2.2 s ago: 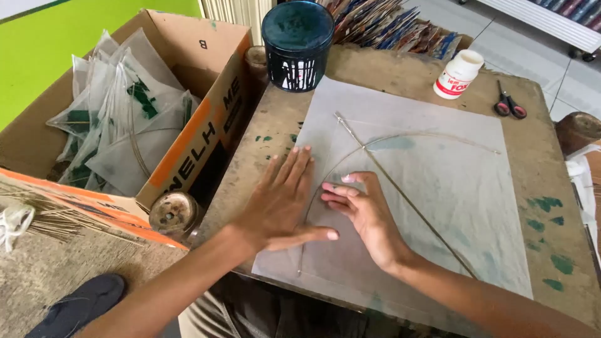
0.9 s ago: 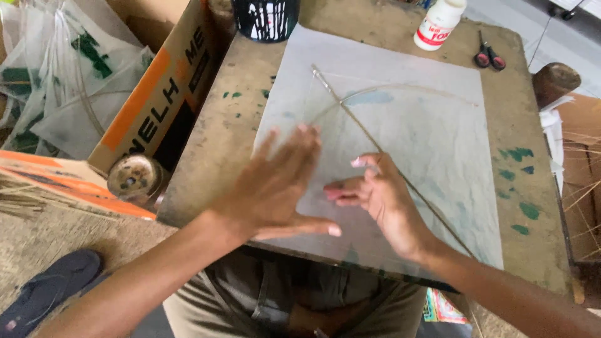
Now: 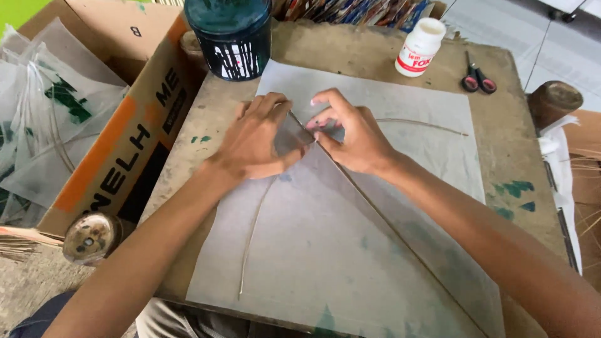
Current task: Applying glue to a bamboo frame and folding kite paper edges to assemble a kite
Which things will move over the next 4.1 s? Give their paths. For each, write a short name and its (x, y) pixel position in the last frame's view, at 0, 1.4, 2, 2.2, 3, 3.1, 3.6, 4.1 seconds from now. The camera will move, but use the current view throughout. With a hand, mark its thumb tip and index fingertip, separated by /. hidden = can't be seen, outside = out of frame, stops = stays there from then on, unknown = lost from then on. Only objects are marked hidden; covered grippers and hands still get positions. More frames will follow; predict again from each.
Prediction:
left hand: (299, 153)/(291, 107) (301, 151)/(287, 110) (299, 152)/(287, 112) (301, 151)/(287, 112) (302, 150)/(287, 115) (302, 150)/(287, 112) (303, 150)/(277, 91) (303, 150)/(270, 86)
right hand: (318, 135)/(310, 102) (316, 138)/(306, 102) (314, 136)/(299, 118) (314, 137)/(295, 117) (315, 138)/(302, 129) (318, 137)/(305, 130) (312, 114)/(291, 99) (303, 107)/(281, 100)

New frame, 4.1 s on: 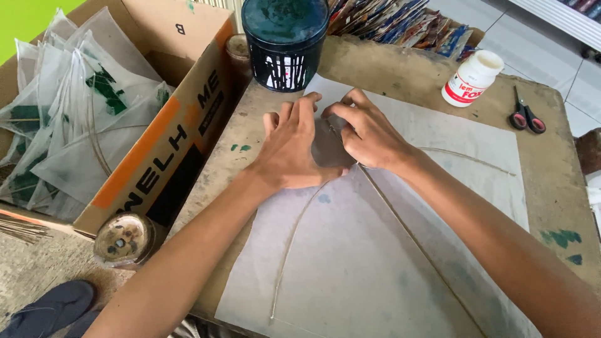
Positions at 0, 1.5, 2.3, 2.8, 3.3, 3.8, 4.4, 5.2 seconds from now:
left hand: (347, 173)/(320, 103) (343, 171)/(329, 110) (340, 172)/(334, 126) (342, 165)/(323, 129) (337, 170)/(321, 136) (333, 172)/(328, 128) stops
right hand: (347, 127)/(325, 117) (365, 139)/(344, 113) (350, 137)/(338, 130) (354, 136)/(333, 118) (350, 140)/(328, 100) (357, 142)/(347, 93) (358, 147)/(347, 111) (354, 152)/(339, 107)

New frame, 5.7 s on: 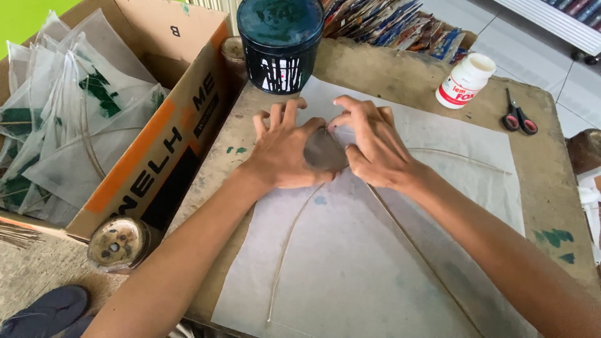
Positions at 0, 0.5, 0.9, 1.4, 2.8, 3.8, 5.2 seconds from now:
bamboo kite frame: (374, 192) (375, 191) (374, 191) (375, 192) (377, 201) (379, 207) (372, 200)
left hand: (334, 176)/(322, 128) (337, 176)/(324, 126) (338, 174)/(326, 121) (337, 176)/(326, 122) (350, 201)/(385, 202) (399, 254)/(380, 232) (476, 182)/(491, 146)
right hand: (353, 150)/(334, 103) (355, 150)/(331, 108) (353, 155)/(334, 112) (364, 164)/(341, 127) (445, 272)/(424, 231) outside/(487, 291) (522, 185)/(571, 150)

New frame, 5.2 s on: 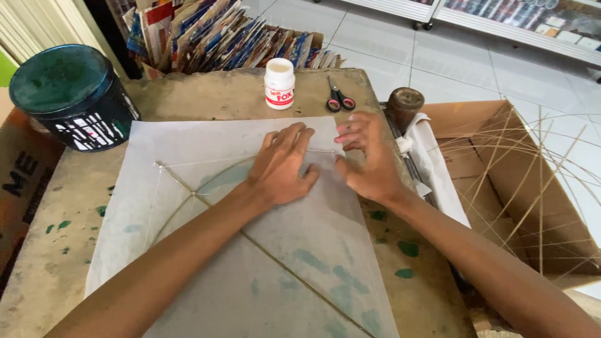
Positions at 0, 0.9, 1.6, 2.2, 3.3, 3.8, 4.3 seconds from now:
left hand: (311, 167)/(312, 132) (316, 168)/(307, 142) (321, 177)/(310, 147) (321, 178)/(311, 150) (316, 179)/(309, 158) (316, 179)/(307, 161) (318, 178)/(311, 155)
right hand: (336, 158)/(353, 118) (334, 130)/(320, 94) (321, 131)/(326, 91) (320, 148)/(321, 92) (325, 149)/(322, 89) (329, 150)/(323, 93) (330, 151)/(323, 94)

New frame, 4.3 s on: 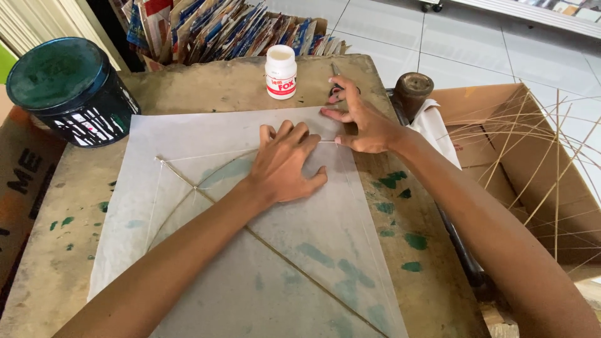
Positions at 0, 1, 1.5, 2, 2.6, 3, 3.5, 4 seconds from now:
left hand: (323, 168)/(316, 145) (321, 169)/(316, 151) (322, 170)/(318, 149) (322, 169)/(317, 149) (322, 169)/(318, 148) (317, 165)/(314, 130) (265, 172)/(257, 162) outside/(119, 323)
right hand: (336, 141)/(327, 81) (331, 140)/(324, 82) (335, 138)/(324, 84) (336, 140)/(322, 85) (336, 140)/(322, 86) (338, 125)/(325, 82) (303, 140)/(302, 90) (161, 329)/(152, 265)

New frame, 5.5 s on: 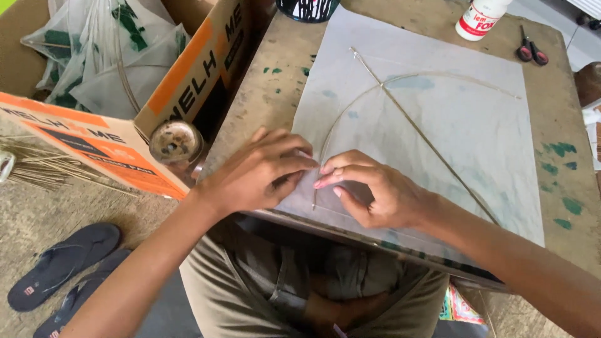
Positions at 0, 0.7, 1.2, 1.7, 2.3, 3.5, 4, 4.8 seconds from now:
left hand: (301, 174)/(312, 175) (297, 177)/(310, 184) (297, 180)/(311, 188) (295, 179)/(314, 187) (294, 180)/(315, 188) (294, 177)/(313, 185) (292, 176)/(315, 182) (298, 172)/(321, 149)
right hand: (333, 189)/(333, 174) (333, 190)/(324, 181) (335, 194)/(321, 187) (338, 201)/(319, 203) (335, 204)/(317, 205) (337, 191)/(318, 179) (340, 190)/(320, 176) (345, 183)/(323, 162)

